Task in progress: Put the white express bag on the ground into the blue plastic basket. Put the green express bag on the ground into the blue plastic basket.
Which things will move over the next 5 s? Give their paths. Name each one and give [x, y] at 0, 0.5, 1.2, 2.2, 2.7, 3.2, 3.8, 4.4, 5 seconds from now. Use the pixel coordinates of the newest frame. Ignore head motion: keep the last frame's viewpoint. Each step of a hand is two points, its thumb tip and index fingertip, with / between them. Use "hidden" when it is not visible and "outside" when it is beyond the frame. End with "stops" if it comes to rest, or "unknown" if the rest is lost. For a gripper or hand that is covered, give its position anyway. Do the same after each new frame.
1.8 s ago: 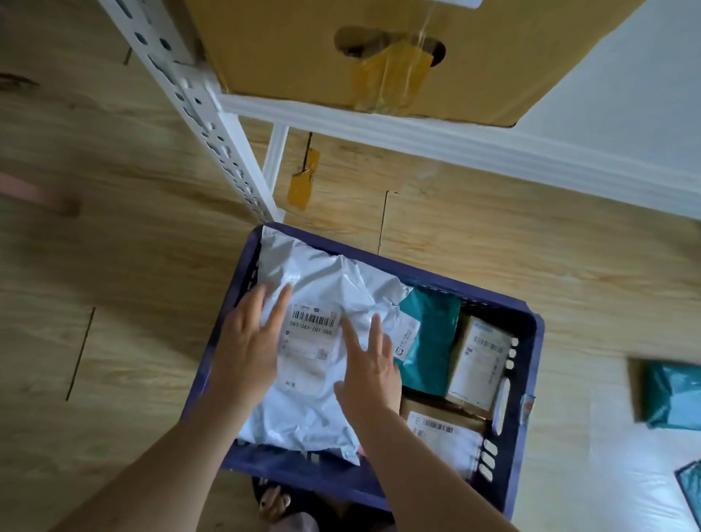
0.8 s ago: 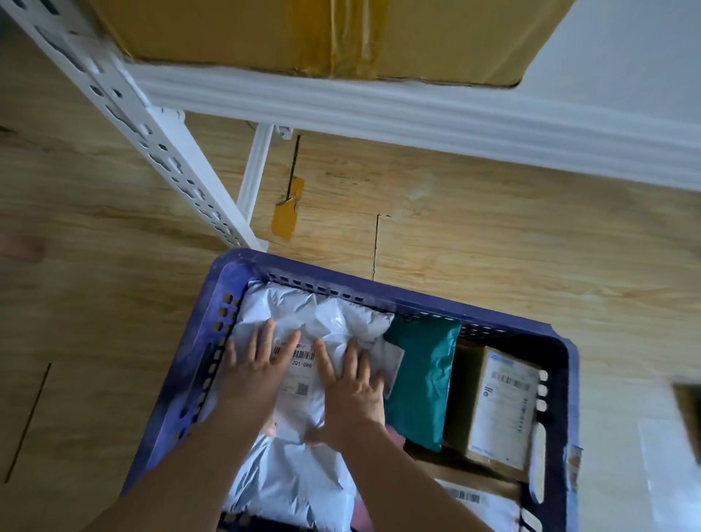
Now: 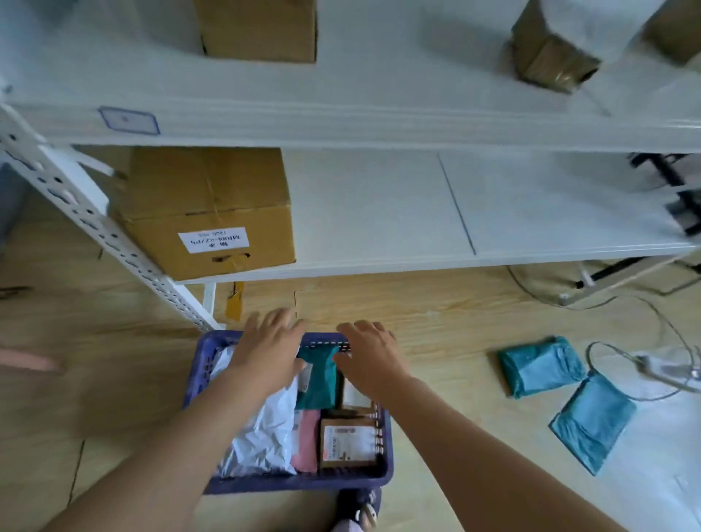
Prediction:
flat green express bag: [593, 420] [593, 420] [593, 420] [593, 420] [593, 420] [593, 420] [598, 427] outside outside
left hand: [307, 356]/[309, 317] [599, 412]/[592, 329] outside outside outside [599, 417]/[584, 398] [587, 415]/[571, 400] outside outside
right hand: [336, 349]/[336, 325] outside/[675, 354] outside outside outside [616, 410]/[594, 390] [610, 406]/[596, 400] outside outside

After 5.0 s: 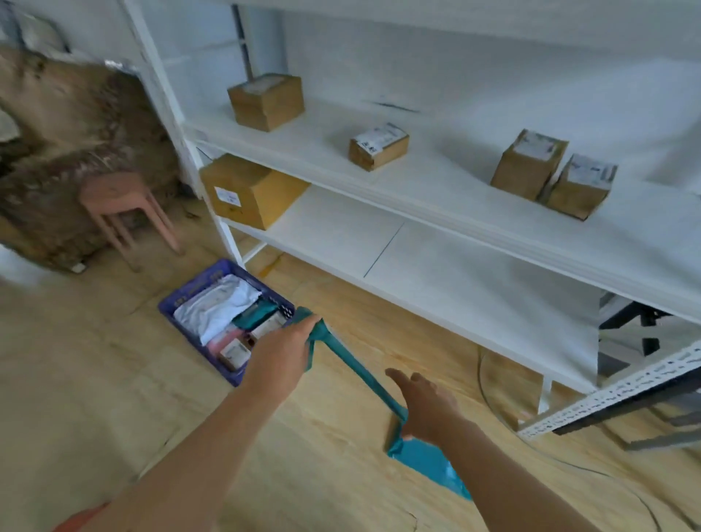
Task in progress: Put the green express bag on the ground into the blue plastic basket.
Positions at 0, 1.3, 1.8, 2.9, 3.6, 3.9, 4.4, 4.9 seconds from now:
flat green express bag: [356, 367] [202, 223] [223, 263] [230, 326] [232, 325] [235, 324] [237, 318] [237, 318]
left hand: [309, 328]/[319, 298] [136, 192]/[146, 191] [177, 248]/[192, 242] [223, 313]/[223, 313] [203, 335]/[231, 307] [210, 331]/[234, 307] [208, 313]/[232, 292] [219, 262]/[233, 254]
right hand: [399, 432]/[384, 363] [220, 228]/[236, 233] [234, 248]/[244, 239] [223, 325]/[234, 308] [217, 335]/[239, 309] [221, 335]/[242, 309] [225, 310]/[243, 296] [230, 275]/[247, 269]

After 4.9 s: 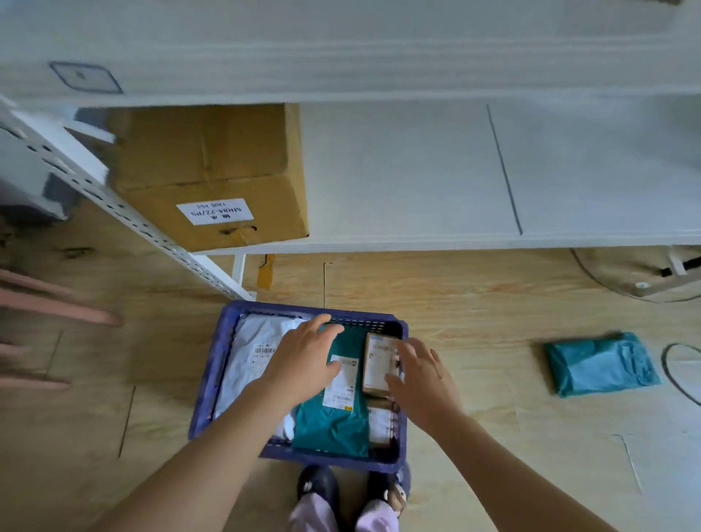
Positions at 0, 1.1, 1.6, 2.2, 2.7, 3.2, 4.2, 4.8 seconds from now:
plump green express bag: [601, 364] [601, 364] [601, 364] [601, 364] [601, 364] [597, 366] outside outside
left hand: [343, 355]/[344, 318] outside outside outside [632, 334]/[622, 320] [602, 329]/[594, 316] outside outside
right hand: [387, 367]/[391, 330] outside outside outside [673, 352]/[651, 337] [626, 342]/[620, 340] outside outside

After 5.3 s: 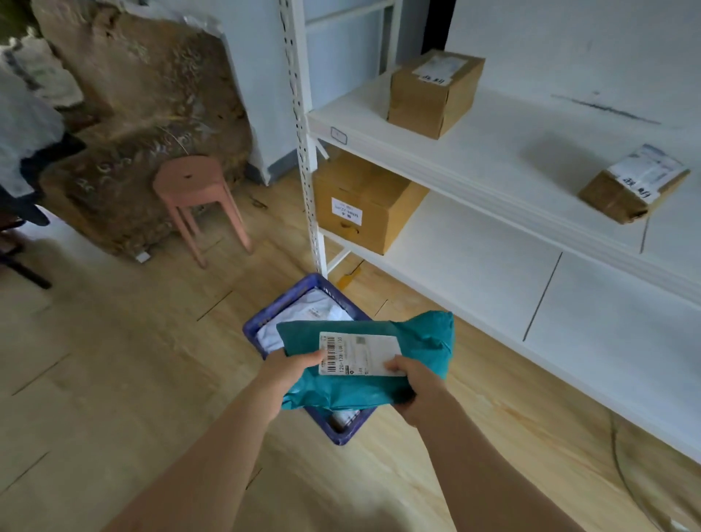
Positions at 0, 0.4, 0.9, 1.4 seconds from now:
plump green express bag: [364, 359] [326, 279] [325, 279] [324, 306]
left hand: [330, 353]/[319, 353] [295, 263]/[290, 260] [305, 264]/[304, 263] [308, 291]/[308, 290]
right hand: [380, 367]/[395, 366] [373, 311]/[400, 300] [345, 307]/[358, 297] [322, 327]/[334, 313]

